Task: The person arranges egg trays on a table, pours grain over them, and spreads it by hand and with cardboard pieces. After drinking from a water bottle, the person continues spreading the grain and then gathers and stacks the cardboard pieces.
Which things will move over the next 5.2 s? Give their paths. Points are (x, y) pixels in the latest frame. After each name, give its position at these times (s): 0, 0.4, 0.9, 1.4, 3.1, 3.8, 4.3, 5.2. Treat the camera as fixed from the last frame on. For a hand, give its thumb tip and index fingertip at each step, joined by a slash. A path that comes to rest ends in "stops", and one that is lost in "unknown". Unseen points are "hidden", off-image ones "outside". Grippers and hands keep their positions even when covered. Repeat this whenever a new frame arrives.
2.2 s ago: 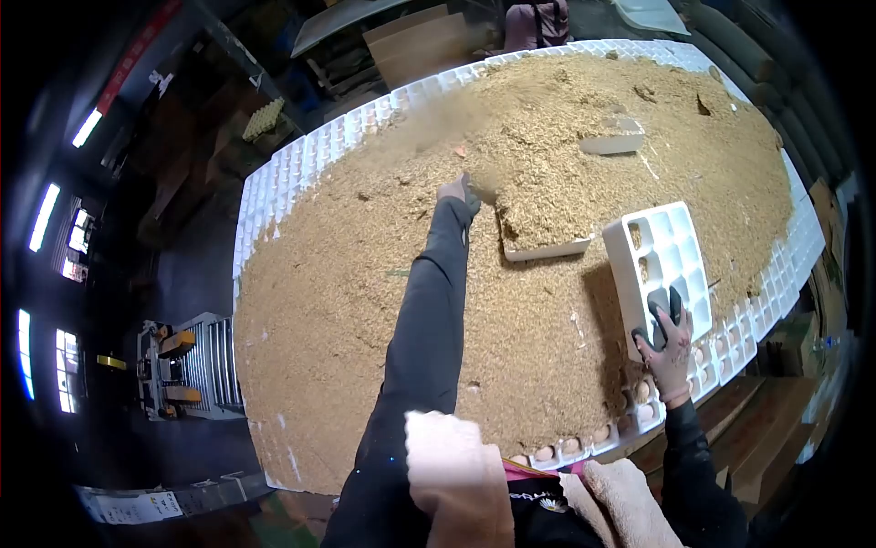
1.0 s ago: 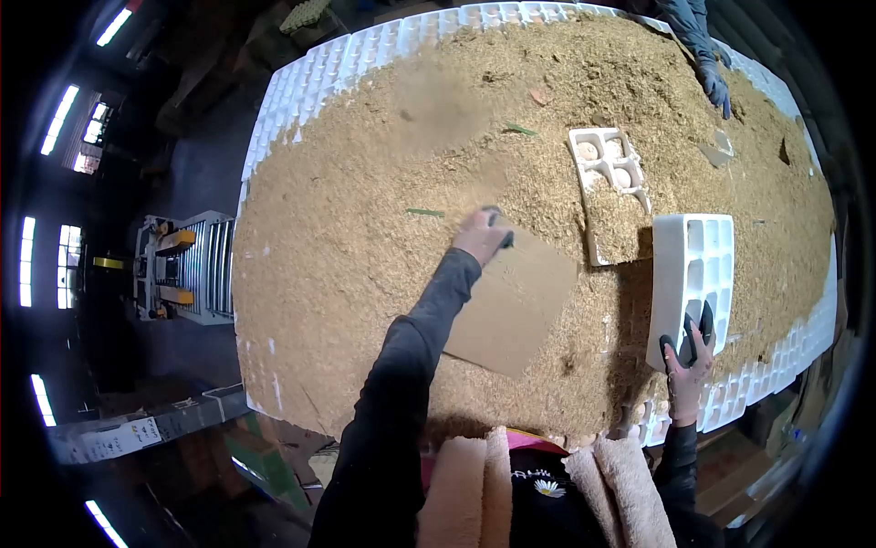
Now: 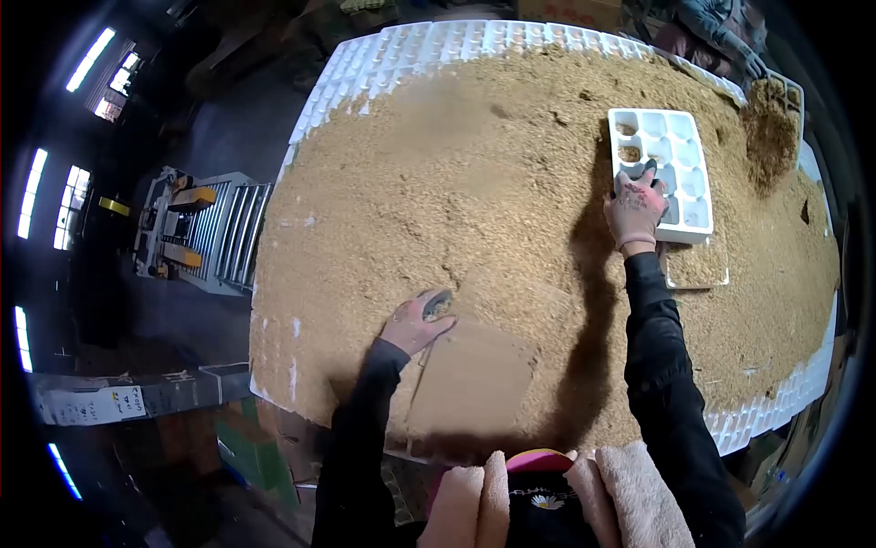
white foam egg tray: (660, 173) (468, 100) (358, 76) (301, 145) (318, 331) (385, 326) (707, 371) (641, 149)
square brown cardboard piece: (469, 388) (305, 206) stops
left hand: (454, 321)/(452, 296) (413, 181)/(415, 160) (323, 124)/(321, 115) (287, 233)/(277, 214) (282, 334)/(275, 318) (368, 412)/(345, 381) (607, 469)/(626, 440) (544, 238)/(516, 214)
right hand: (613, 199)/(623, 182) (431, 125)/(441, 108) (346, 100)/(352, 91) (319, 172)/(310, 162) (327, 384)/(311, 360) (440, 371)/(414, 367) (697, 426)/(694, 413) (648, 209)/(631, 193)

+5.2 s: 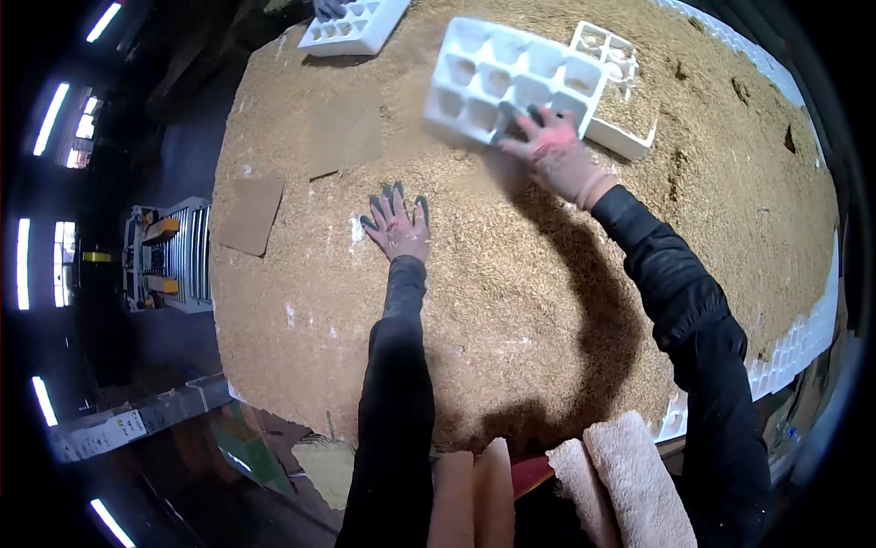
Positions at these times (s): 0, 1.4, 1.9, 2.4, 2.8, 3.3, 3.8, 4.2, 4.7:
white foam egg tray: (515, 88) (762, 199) (723, 231) (450, 84) (638, 224) (790, 287) (652, 120) (720, 316) (824, 294)
square brown cardboard piece: (342, 137) (342, 137) (530, 271) (300, 216) (294, 207) stops
left hand: (429, 214)/(396, 194) (603, 40)/(578, 15) (536, 257)/(507, 222) (294, 257)/(300, 252) (620, 352)/(580, 323) (703, 404)/(704, 375) (445, 393)/(413, 388) (669, 409)/(652, 391) (777, 388)/(781, 370)
right hand: (540, 158)/(511, 143) (743, 253)/(755, 226) (721, 308)/(722, 276) (504, 139)/(481, 130) (683, 265)/(668, 258) (783, 331)/(785, 316) (641, 163)/(631, 142) (748, 334)/(740, 336) (820, 334)/(822, 326)

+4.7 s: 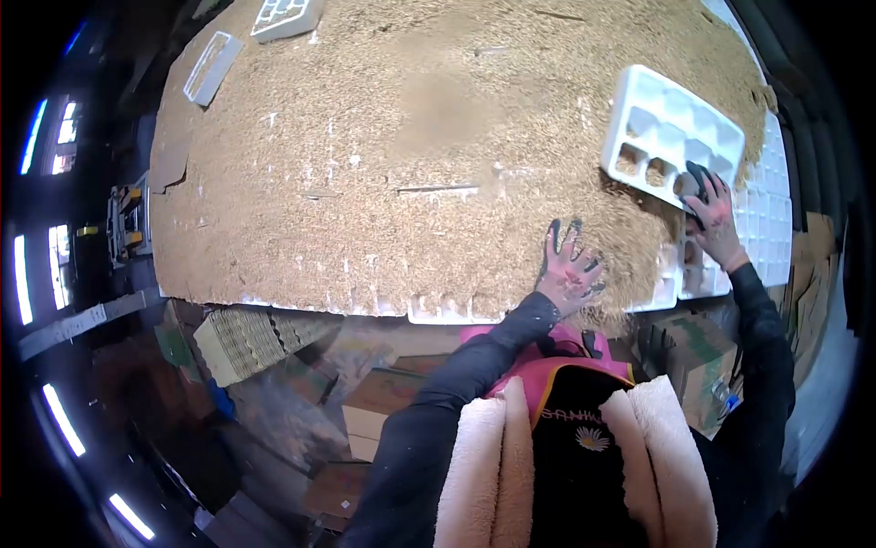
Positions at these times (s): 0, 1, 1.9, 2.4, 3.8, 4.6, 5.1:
white foam egg tray: (673, 140) (242, 71) (591, 151) (781, 108) (815, 257) (814, 208) (813, 144)
narrow rectangular cardboard strip: hidden hidden hidden hidden (782, 89) (757, 44) (631, 112)
left hand: (588, 295)/(593, 265) (318, 224)/(295, 214) (591, 291)/(566, 258) (671, 123)/(651, 87) (778, 213)/(784, 183) (743, 35)/(735, 33) (595, 120)/(584, 106)
right hand: (692, 216)/(687, 197) (252, 93)/(245, 87) (658, 184)/(648, 185) (776, 165)/(779, 145) (792, 280)/(801, 265) (797, 245)/(800, 229) (796, 166)/(795, 156)

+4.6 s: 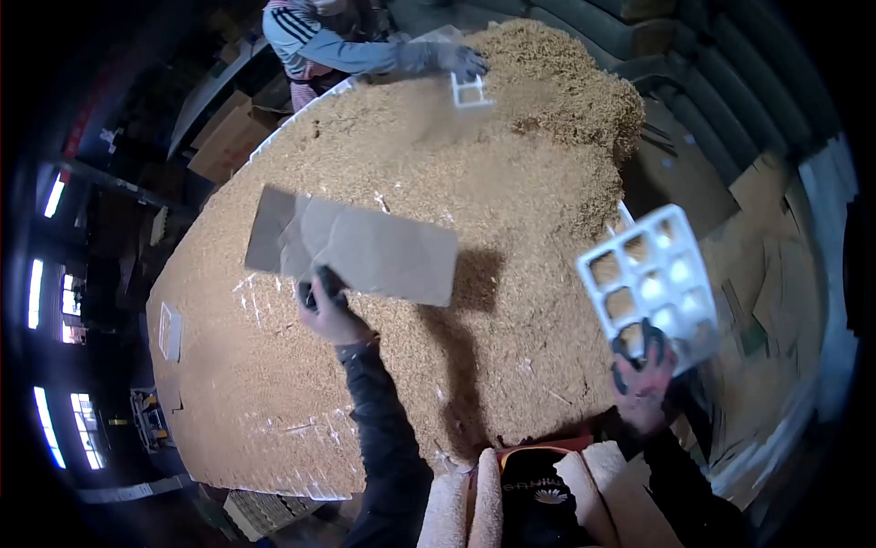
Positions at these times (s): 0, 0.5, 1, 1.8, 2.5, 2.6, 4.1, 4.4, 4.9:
white foam egg tray: (649, 293) (634, 177) (575, 153) (707, 341) (628, 206) (518, 212) (673, 212) (496, 267) (258, 313)
narrow rectangular cardboard strip: (352, 247) (349, 359) (339, 353) (392, 345) (310, 445) (297, 469) (277, 436) (258, 440) (213, 461)
left hand: (320, 274)/(322, 270) (327, 380)/(323, 368) (310, 379)/(311, 365) (345, 357)/(353, 343) (296, 469)/(294, 457) (288, 493)/(287, 479) (487, 357)/(465, 339) (305, 423)/(278, 415) (237, 462)/(233, 459)
right hand: (612, 376)/(611, 355) (608, 243)/(603, 227) (544, 217)/(539, 199) (654, 392)/(661, 371) (601, 264)/(603, 234) (497, 277)/(489, 246) (650, 275)/(649, 253) (509, 342)/(492, 322) (261, 354)/(249, 341)

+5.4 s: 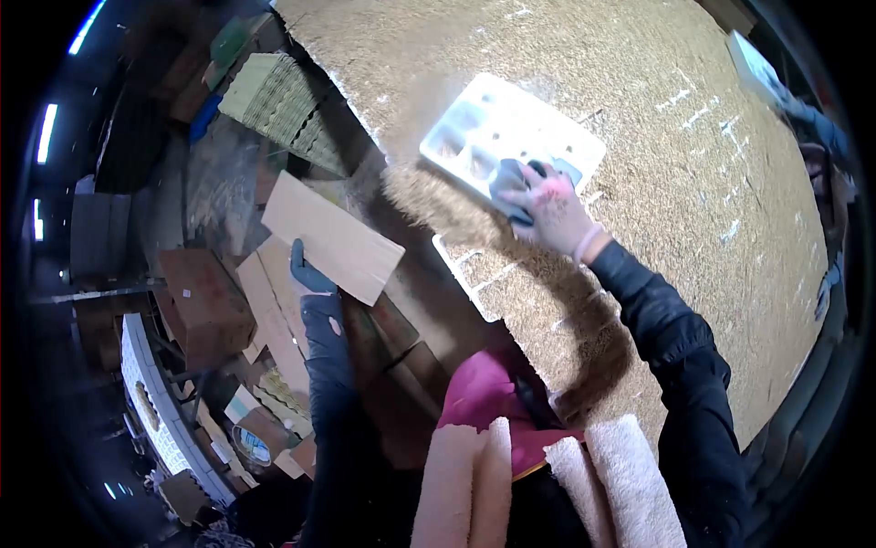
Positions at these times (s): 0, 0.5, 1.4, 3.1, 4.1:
white foam egg tray: (512, 145) (675, 438) (695, 517) (689, 518) outside
narrow rectangular cardboard strip: (333, 237) (494, 216) (709, 439) (709, 439) hidden
bunch of grey, brown and green cardboard pieces: outside outside outside outside (735, 356)
left hand: (303, 240)/(311, 224) (465, 192)/(478, 179) (736, 502)/(750, 491) outside (693, 356)/(684, 322)
right hand: (522, 228)/(508, 196) (630, 476)/(650, 465) (666, 538)/(679, 535) outside outside

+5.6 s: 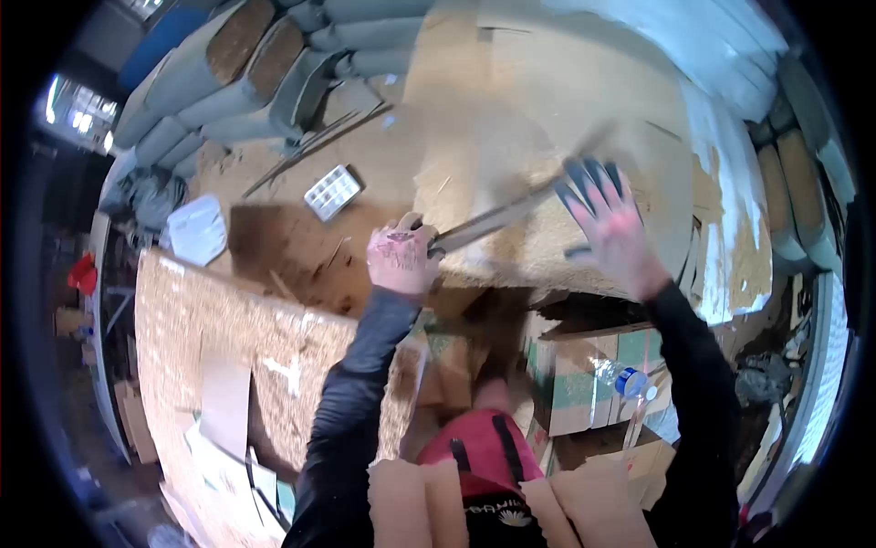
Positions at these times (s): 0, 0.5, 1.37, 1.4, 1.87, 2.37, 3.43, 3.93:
grey-brown cardboard sheet: (509, 208) (341, 547) outside outside hidden hidden hidden hidden
large flat cardboard sheets: (554, 144) hidden hidden hidden (568, 171) (553, 179) (533, 148) (533, 148)
small tan cardboard piece: hidden hidden hidden hidden (704, 194) (704, 194) (704, 194) (698, 177)
left hand: (440, 254)/(431, 236) outside/(310, 546) outside outside (450, 249)/(449, 242) (459, 204)/(466, 193) (644, 172)/(646, 152) (645, 173)/(648, 148)
right hand: (586, 257)/(576, 197) (413, 518)/(403, 479) outside outside (599, 289)/(588, 283) (634, 278)/(629, 279) (687, 233)/(694, 237) (696, 197)/(713, 222)

